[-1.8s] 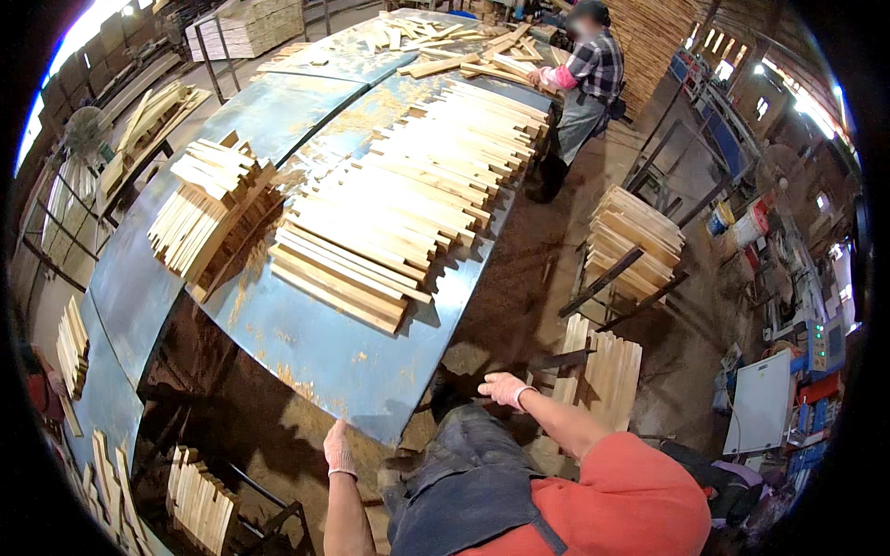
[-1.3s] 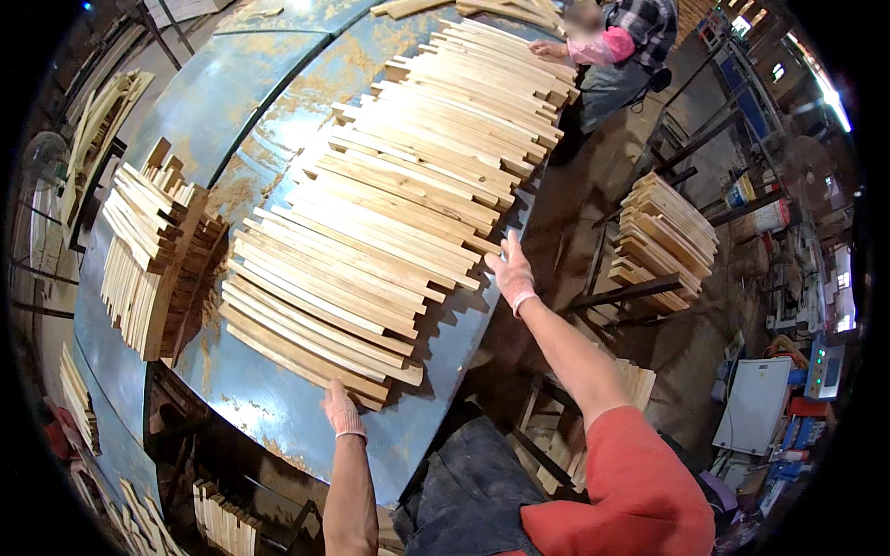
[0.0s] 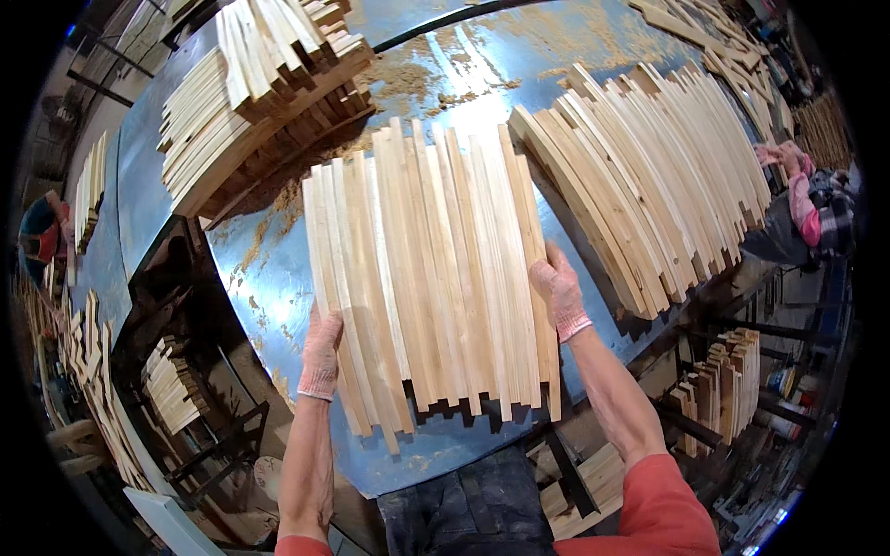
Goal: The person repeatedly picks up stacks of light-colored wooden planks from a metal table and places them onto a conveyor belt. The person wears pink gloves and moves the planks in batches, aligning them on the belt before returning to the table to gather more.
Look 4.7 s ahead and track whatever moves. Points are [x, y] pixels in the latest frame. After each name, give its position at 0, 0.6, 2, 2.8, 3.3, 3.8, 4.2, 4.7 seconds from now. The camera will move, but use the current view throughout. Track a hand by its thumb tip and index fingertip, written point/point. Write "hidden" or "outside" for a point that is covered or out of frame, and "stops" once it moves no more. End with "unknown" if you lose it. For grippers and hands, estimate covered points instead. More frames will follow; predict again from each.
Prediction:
wide batch of pale wooden planks: [431, 278] [422, 375] outside outside [203, 545] [198, 526] [201, 538] outside
left hand: [339, 315]/[334, 296] [344, 415]/[353, 397] outside outside outside outside outside outside
right hand: [539, 261]/[544, 245] [535, 357]/[521, 335] [181, 541]/[188, 537] [156, 524]/[159, 507] [151, 519]/[154, 502] [146, 504]/[151, 487] [157, 521]/[158, 502] outside

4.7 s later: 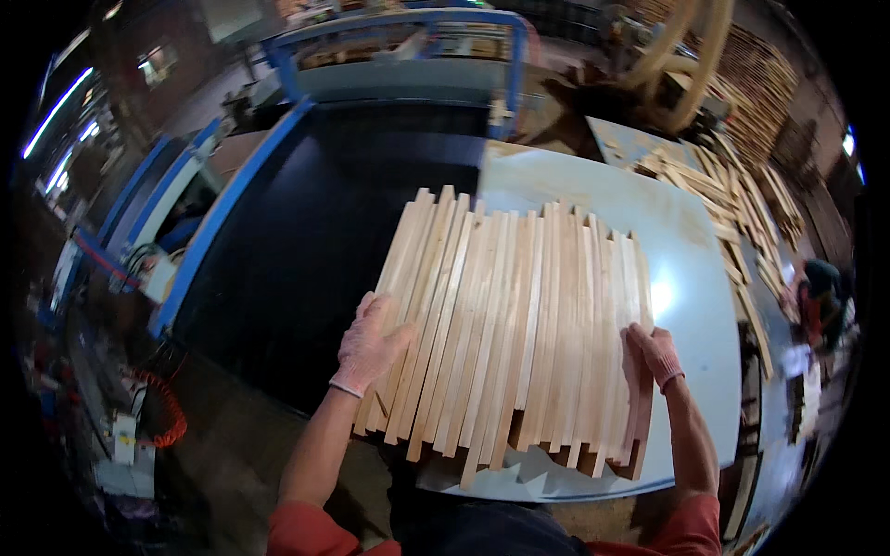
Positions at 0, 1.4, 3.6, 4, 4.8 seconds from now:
wide batch of pale wooden planks: [549, 334] [315, 289] hidden hidden hidden
left hand: [410, 332]/[383, 295] [292, 242]/[295, 220] [751, 472]/[745, 467] [762, 460]/[755, 461] [797, 366]/[790, 352]
right hand: [632, 327]/[637, 340] [337, 430]/[343, 429] [725, 514]/[718, 516] [759, 483]/[750, 488] [786, 437]/[785, 442]

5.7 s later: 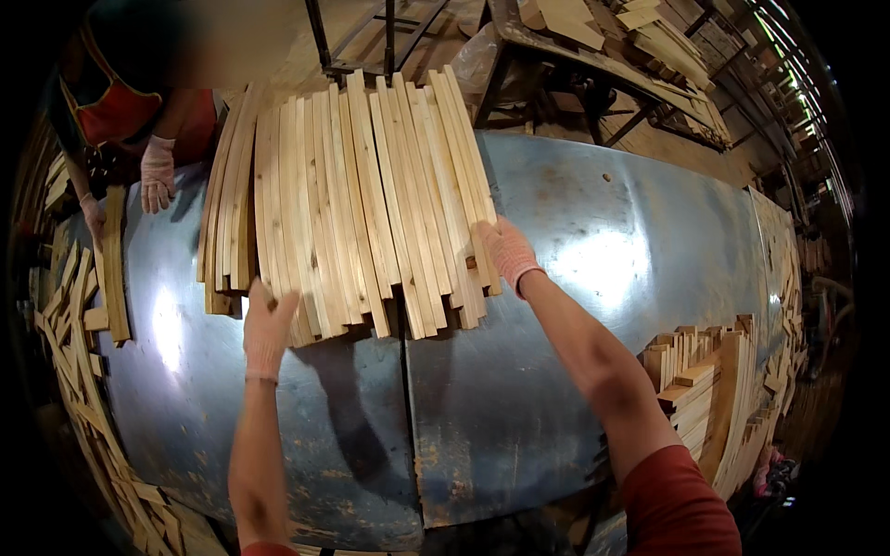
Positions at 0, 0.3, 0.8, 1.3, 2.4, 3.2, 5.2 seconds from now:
wide batch of knotty wooden planks: [373, 208] [376, 220] [496, 407] [543, 495] [565, 531] hidden hidden
left hand: [291, 296]/[272, 292] [299, 252]/[265, 262] [366, 424]/[328, 410] [375, 508]/[365, 498] [401, 525]/[407, 516] outside unknown
right hand: [475, 230]/[480, 225] [476, 221]/[478, 218] [544, 400]/[543, 384] [559, 480]/[564, 458] [564, 508]/[553, 492] outside unknown

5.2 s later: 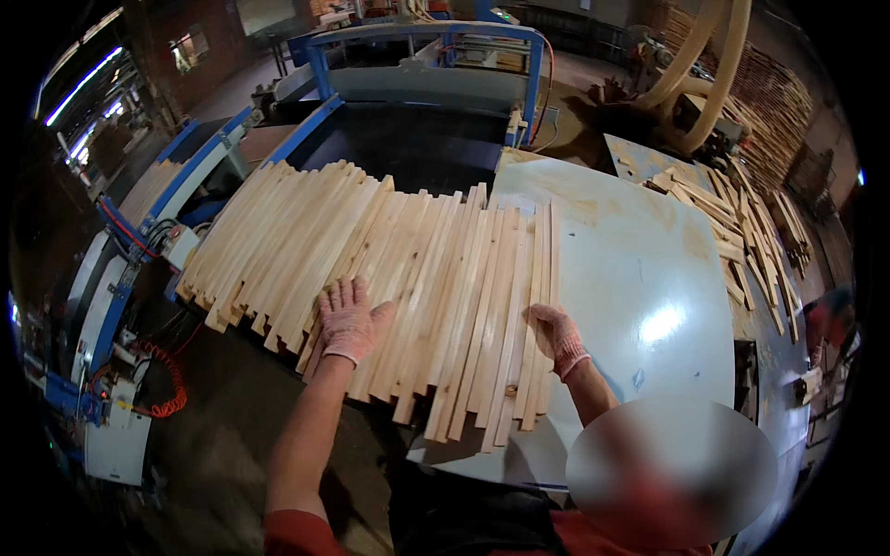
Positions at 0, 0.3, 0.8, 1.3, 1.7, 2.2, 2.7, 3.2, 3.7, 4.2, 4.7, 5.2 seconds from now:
wide batch of knotty wooden planks: [445, 303] [438, 303] [428, 304] [396, 297] [414, 151] [414, 151] [414, 151] [414, 151] [414, 151] [414, 151] [414, 151] hidden
narrow bunch of pale wooden planks: hidden hidden [508, 322] [521, 329] [509, 308] [538, 324] [525, 324] stops
single wooden plank: hidden hidden hidden hidden [448, 287] [464, 298] [460, 201] [460, 201] [462, 203] [478, 205] [464, 295] hidden
left hand: [392, 305]/[360, 276] [403, 324]/[387, 281] [406, 333]/[393, 286] [372, 336]/[368, 290] [206, 262]/[182, 243] [186, 259]/[174, 241] [271, 389]/[276, 398] [294, 416]/[295, 424] [291, 403]/[297, 409] [265, 416]/[286, 424] [456, 371]/[466, 343] [468, 397]/[464, 360]
right hand: [542, 310]/[537, 310] [538, 311]/[544, 322] [463, 289]/[498, 268] [491, 294]/[521, 268] [452, 298]/[481, 276] [469, 305]/[492, 298] [460, 338]/[469, 338] [402, 428]/[430, 423] [438, 292]/[469, 278] [472, 258]/[484, 257] [426, 421]/[447, 408] [574, 345]/[594, 355]

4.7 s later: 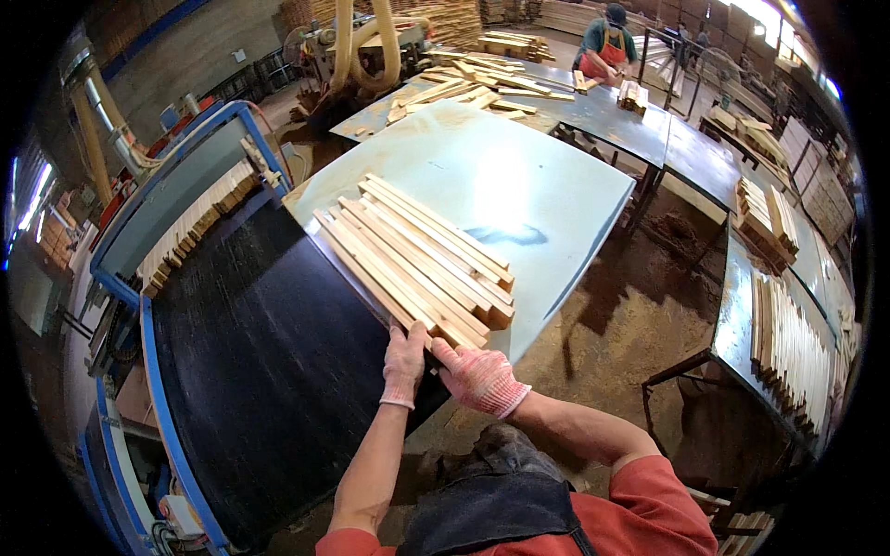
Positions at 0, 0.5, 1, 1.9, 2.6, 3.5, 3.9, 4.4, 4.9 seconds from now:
narrow bunch of pale wooden planks: [417, 264] [419, 270] [366, 314] [202, 447] hidden hidden hidden hidden hidden
wide batch of pale knotty planks: [782, 341] [782, 341] [782, 341] [782, 341] [782, 341] [782, 341] [782, 341] [782, 341] [785, 363]
left hand: [420, 324]/[403, 312] [448, 330]/[417, 322] [394, 395]/[361, 383] outside [425, 469]/[426, 475] [566, 398]/[552, 397] [647, 347]/[637, 354] [746, 350]/[743, 349] [753, 351]/[749, 356]
right hand: [449, 365]/[446, 339] [457, 232]/[475, 227] [396, 309]/[417, 299] [223, 462]/[228, 447] [583, 469]/[585, 472] [650, 469]/[638, 481] [701, 450]/[692, 457] [739, 436]/[731, 440] [789, 430]/[784, 440]

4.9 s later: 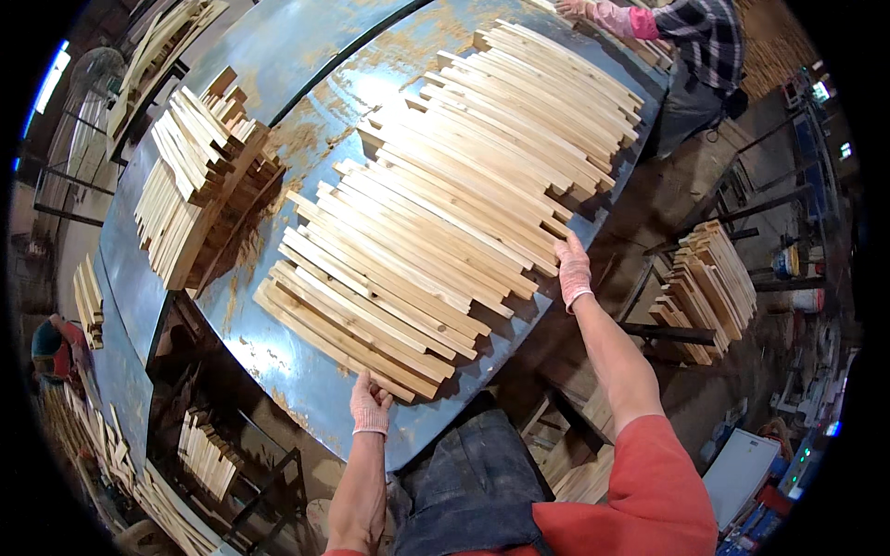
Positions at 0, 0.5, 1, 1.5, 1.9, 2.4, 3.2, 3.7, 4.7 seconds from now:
wide batch of pale knotty planks: [410, 271] [384, 275] [375, 290] [368, 292] [378, 326] [352, 393] [375, 521] outside outside
left hand: [367, 368]/[374, 375] [349, 363]/[343, 362] [301, 352]/[286, 347] [306, 344]/[311, 337] [327, 379]/[337, 371] [313, 463]/[311, 440] outside outside outside
right hand: [559, 241]/[570, 232] [549, 294]/[546, 286] [475, 229]/[483, 212] [454, 237]/[450, 245] [459, 262]/[455, 271] [427, 309]/[414, 308] [316, 475]/[315, 468] outside outside

